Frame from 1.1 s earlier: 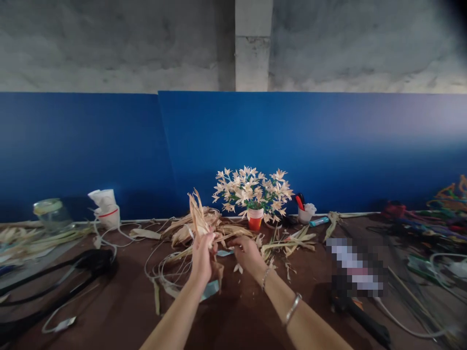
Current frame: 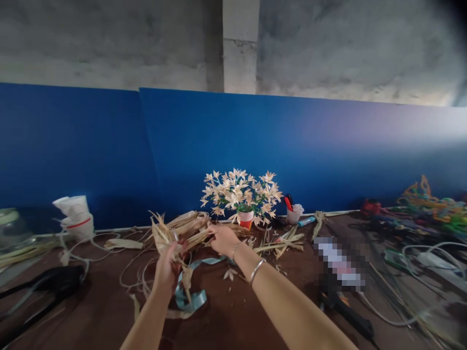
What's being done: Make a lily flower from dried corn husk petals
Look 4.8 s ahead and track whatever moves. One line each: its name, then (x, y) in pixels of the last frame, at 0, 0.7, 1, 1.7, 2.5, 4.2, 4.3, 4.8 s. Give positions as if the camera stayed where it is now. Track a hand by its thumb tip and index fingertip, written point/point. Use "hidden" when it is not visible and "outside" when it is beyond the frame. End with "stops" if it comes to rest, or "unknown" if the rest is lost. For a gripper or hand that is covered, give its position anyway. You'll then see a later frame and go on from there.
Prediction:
bunch of dried corn husks: (169, 243) (180, 251) (210, 256) (223, 258) (218, 246) (199, 253) (197, 248) (185, 243)
black scissors: hidden (238, 255) (236, 259) (236, 270) hidden hidden hidden (242, 285)
left hand: (178, 245)/(182, 241) (183, 240)/(189, 242) (210, 242)/(221, 241) (225, 261)/(227, 247) (212, 240)/(225, 236) (193, 252)/(203, 252) (197, 252)/(202, 254) (198, 248)/(206, 242)

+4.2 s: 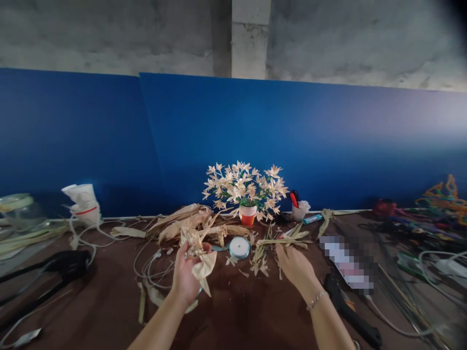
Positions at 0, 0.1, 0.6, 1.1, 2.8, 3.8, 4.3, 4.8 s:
bunch of dried corn husks: (196, 248) (193, 243) (193, 238) stops
black scissors: hidden hidden (241, 281) (217, 271) (211, 266) (208, 260) (216, 267) (237, 278)
single corn husk piece: hidden hidden hidden hidden hidden hidden (135, 220) (170, 233)
left hand: (193, 244)/(203, 245) (197, 245)/(202, 247) (198, 241)/(206, 236) unknown

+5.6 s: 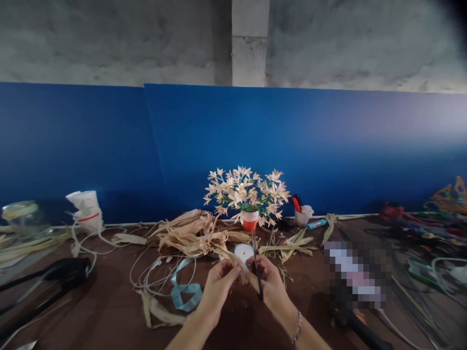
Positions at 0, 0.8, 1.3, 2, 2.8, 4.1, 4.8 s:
black scissors: (257, 268) (249, 278) (247, 285) (247, 286) (249, 289) stops
single corn husk piece: (235, 262) (223, 255) (223, 255) (222, 253) (223, 259) (226, 257) (227, 258)
left hand: (240, 266)/(241, 269) (229, 258)/(229, 267) (231, 259)/(231, 265) (230, 258)/(228, 266) (229, 263)/(228, 270) stops
right hand: (244, 275)/(250, 266) (240, 281)/(241, 283) (236, 289)/(237, 290) (235, 292)/(238, 294) (240, 296)/(241, 297) (240, 300)/(241, 298) (243, 298)/(243, 299)

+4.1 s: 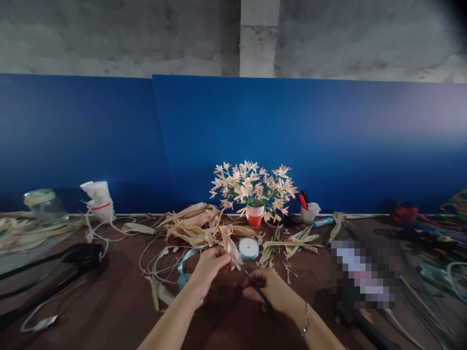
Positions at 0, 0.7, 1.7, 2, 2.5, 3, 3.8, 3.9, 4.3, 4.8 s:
left hand: (233, 256)/(231, 260) (233, 255)/(233, 260) (233, 253)/(228, 259) (234, 253)/(228, 259) (236, 254)/(233, 260) (228, 246)/(226, 250) (232, 249)/(231, 251) (233, 250)/(231, 251) (235, 252)/(233, 254) (232, 249)/(231, 251)

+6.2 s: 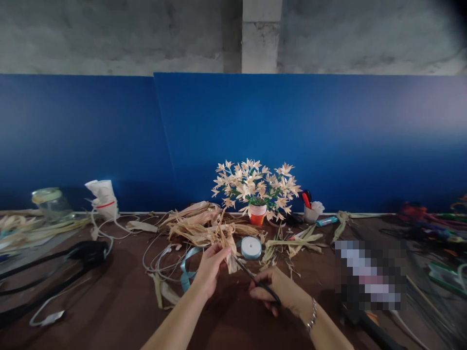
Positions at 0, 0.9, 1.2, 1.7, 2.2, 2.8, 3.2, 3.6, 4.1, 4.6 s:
left hand: (232, 247)/(229, 251) (232, 248)/(231, 250) (227, 243)/(226, 246) (231, 245)/(232, 246) (239, 255)/(235, 251) (236, 255)/(233, 250) (237, 255)/(234, 251) (237, 256)/(232, 253) (236, 252)/(234, 253) (236, 251)/(235, 252)
right hand: (251, 293)/(252, 296) (253, 293)/(253, 295) (253, 290)/(254, 290) (248, 287)/(251, 289) (247, 286)/(249, 287) (248, 288)/(250, 290) stops

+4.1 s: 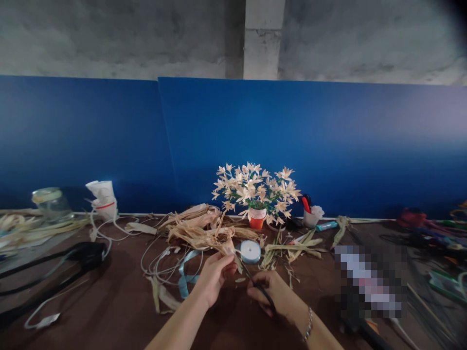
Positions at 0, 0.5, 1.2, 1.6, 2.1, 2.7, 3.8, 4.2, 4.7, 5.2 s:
right hand: (247, 291)/(250, 296) (247, 291)/(250, 296) (247, 293)/(252, 298) (246, 294)/(250, 297) (247, 294)/(251, 297) (249, 296)/(252, 298) (249, 300)/(251, 302) (250, 299)/(253, 303) stops

